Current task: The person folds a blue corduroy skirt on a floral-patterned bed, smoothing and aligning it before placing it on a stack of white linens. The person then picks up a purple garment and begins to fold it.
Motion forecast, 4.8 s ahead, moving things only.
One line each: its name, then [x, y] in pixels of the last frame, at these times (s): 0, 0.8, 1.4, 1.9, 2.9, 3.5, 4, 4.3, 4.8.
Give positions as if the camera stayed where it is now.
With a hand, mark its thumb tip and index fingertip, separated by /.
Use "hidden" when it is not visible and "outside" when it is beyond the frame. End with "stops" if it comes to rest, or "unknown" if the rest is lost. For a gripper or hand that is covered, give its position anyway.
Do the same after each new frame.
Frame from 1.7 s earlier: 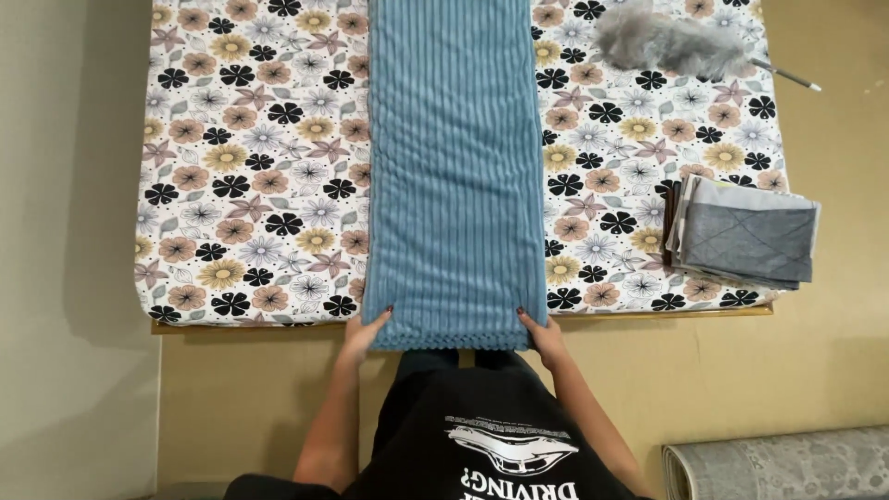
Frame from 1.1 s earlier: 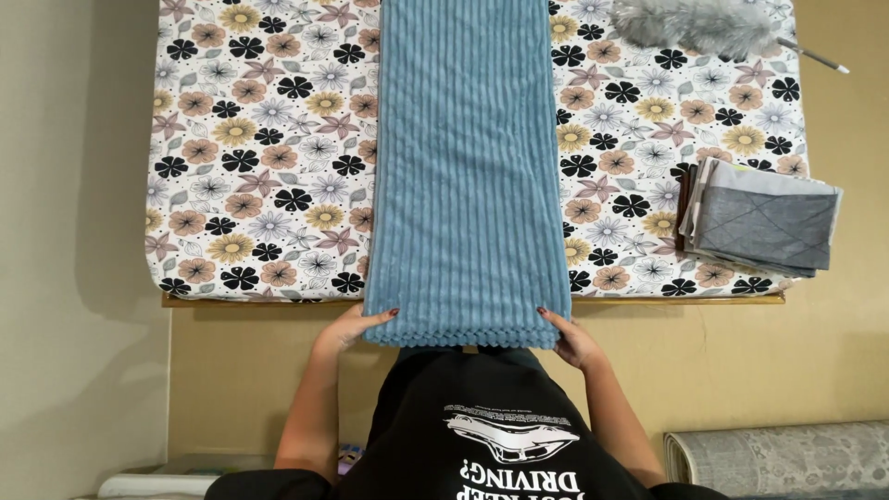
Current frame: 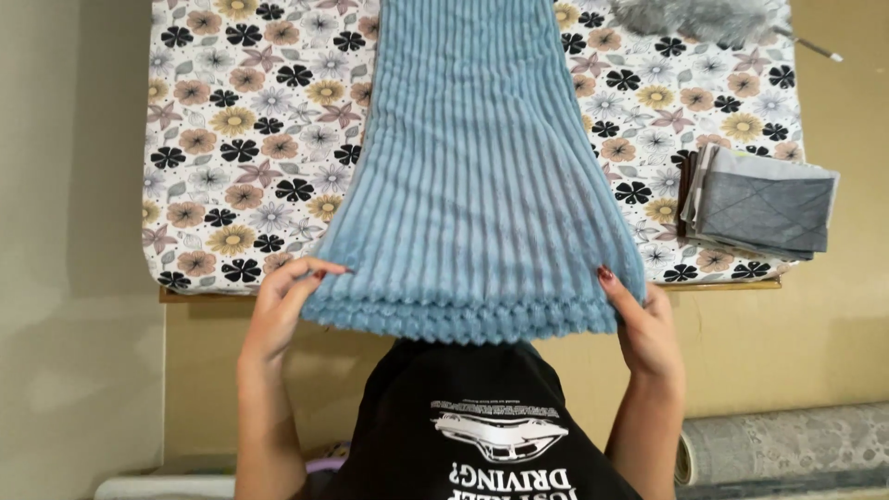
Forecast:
blue ribbed cloth: [469, 146] [468, 210] [466, 120] [464, 122] [466, 86] [458, 111] [465, 103] [460, 130] [457, 159]
left hand: [318, 283]/[339, 276] [273, 237]/[303, 241] [392, 161]/[367, 153] [391, 154]/[383, 164] [393, 24]/[387, 24] [399, 154]/[389, 165] [387, 151]/[380, 168] [398, 196]/[388, 205] [372, 215]/[370, 227]
right hand: [614, 283]/[602, 274] [690, 275]/[666, 264] [530, 140]/[536, 135] [532, 172]/[547, 180] [540, 43]/[549, 40] [534, 153]/[535, 166] [547, 173]/[549, 178] [535, 204]/[537, 211] [559, 217]/[552, 241]

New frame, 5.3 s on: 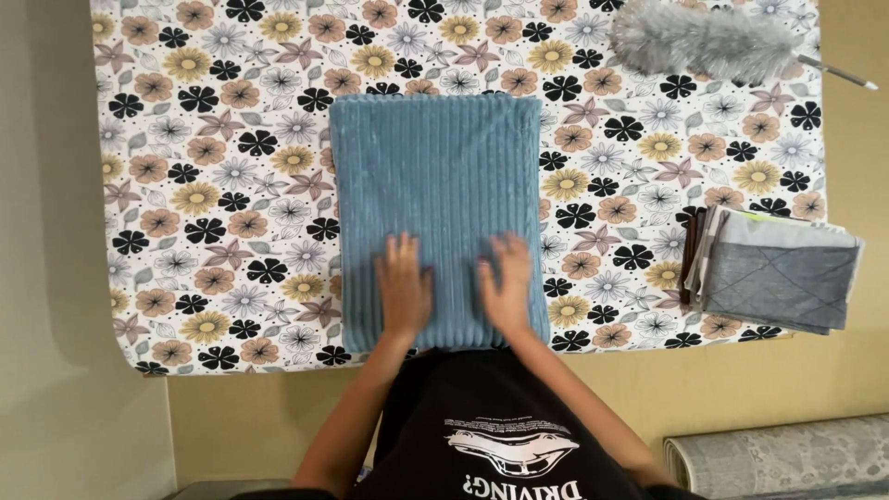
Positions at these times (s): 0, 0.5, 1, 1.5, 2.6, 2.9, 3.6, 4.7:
blue ribbed cloth: [439, 222] [441, 219] [441, 219] [441, 219] [439, 221] [437, 224] [437, 264] [380, 275]
left hand: [427, 266]/[411, 238] [360, 227]/[328, 200] [436, 208]/[414, 176] [476, 189]/[473, 148] [369, 300]/[363, 290] [366, 314]/[359, 298] [381, 369]/[405, 353] [343, 386]/[357, 367]
right hand: [486, 266]/[494, 241] [544, 249]/[571, 229] [505, 164]/[515, 139] [474, 218]/[483, 190] [516, 292]/[531, 287] [510, 319]/[517, 313] [507, 373]/[504, 372] [448, 345]/[445, 336]

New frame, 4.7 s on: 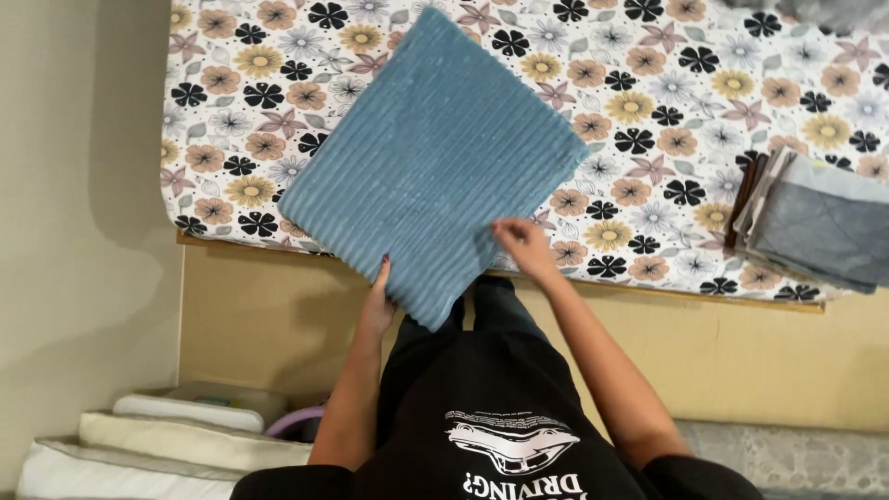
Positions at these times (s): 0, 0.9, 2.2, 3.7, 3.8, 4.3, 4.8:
blue ribbed cloth: [431, 167] [426, 172] [322, 497] outside outside outside outside
left hand: [382, 262]/[391, 258] [385, 253]/[373, 269] outside outside outside outside outside
right hand: [496, 230]/[492, 224] [530, 121]/[553, 114] [356, 332]/[366, 300] outside outside outside outside

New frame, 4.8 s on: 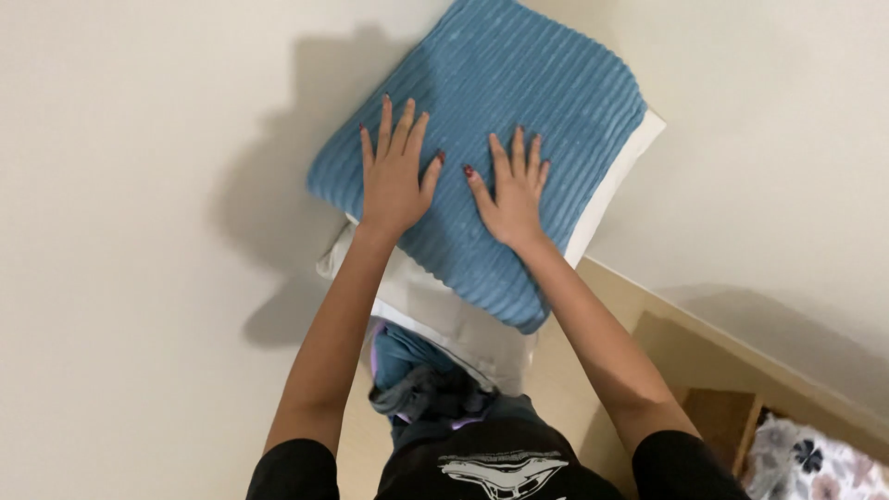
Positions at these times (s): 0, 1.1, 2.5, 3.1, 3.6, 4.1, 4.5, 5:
left hand: [436, 158]/[420, 116] [426, 185]/[404, 141] outside outside outside outside outside outside
right hand: [470, 175]/[492, 136] [484, 279]/[508, 244] outside outside outside outside outside outside

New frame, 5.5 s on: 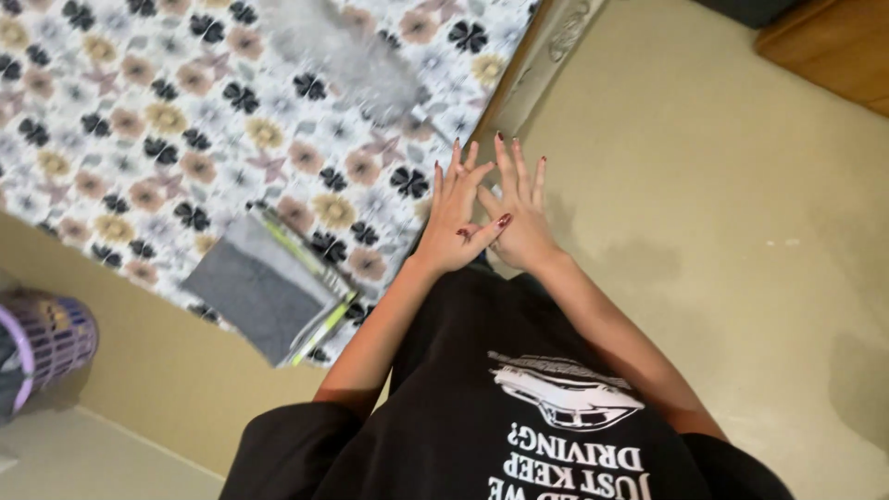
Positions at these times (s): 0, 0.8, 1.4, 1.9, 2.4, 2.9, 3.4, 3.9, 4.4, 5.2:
left hand: [505, 221]/[489, 163] outside outside outside outside outside [570, 5]/[559, 33] outside [522, 32]/[453, 15] outside
right hand: [456, 223]/[459, 167] outside outside outside outside outside outside outside outside outside

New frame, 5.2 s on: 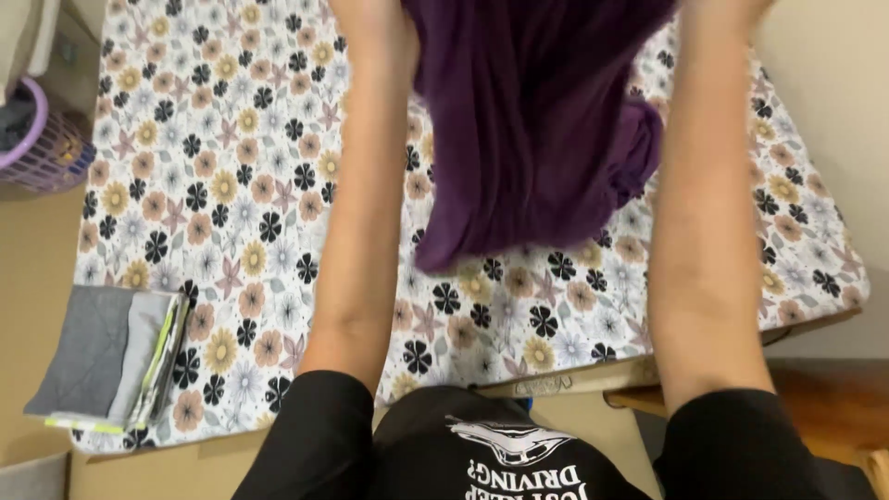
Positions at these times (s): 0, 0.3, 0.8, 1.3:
purple fleece cloth: [535, 104] [540, 48] [499, 185] [506, 197]
left hand: outside [415, 57]/outside [441, 314]/[426, 293] [491, 362]/[463, 305]
right hand: [641, 5]/outside [554, 131]/[572, 115] [503, 313]/[510, 296] [495, 307]/[495, 309]

